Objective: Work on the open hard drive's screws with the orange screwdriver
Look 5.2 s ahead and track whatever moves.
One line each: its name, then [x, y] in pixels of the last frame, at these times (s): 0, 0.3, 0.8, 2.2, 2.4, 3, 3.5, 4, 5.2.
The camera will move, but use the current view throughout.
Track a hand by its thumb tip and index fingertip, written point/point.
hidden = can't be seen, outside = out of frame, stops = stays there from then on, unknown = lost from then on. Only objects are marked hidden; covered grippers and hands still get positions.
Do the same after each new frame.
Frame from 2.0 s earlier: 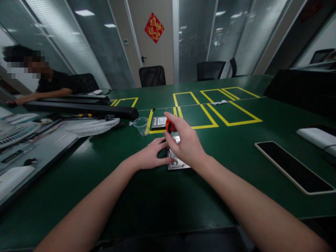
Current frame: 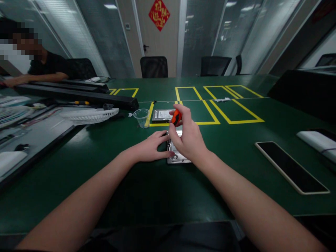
right hand: [171, 125]/[168, 105] [168, 127]/[161, 103] [170, 126]/[164, 107] stops

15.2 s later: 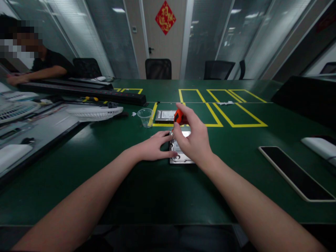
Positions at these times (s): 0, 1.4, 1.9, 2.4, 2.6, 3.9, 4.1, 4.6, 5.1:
right hand: [176, 124]/[170, 104] [176, 124]/[169, 106] [175, 125]/[168, 108] [174, 126]/[169, 108] [174, 124]/[170, 109] [176, 125]/[171, 108] [174, 125]/[171, 110] [176, 123]/[175, 111] [175, 123]/[175, 110]

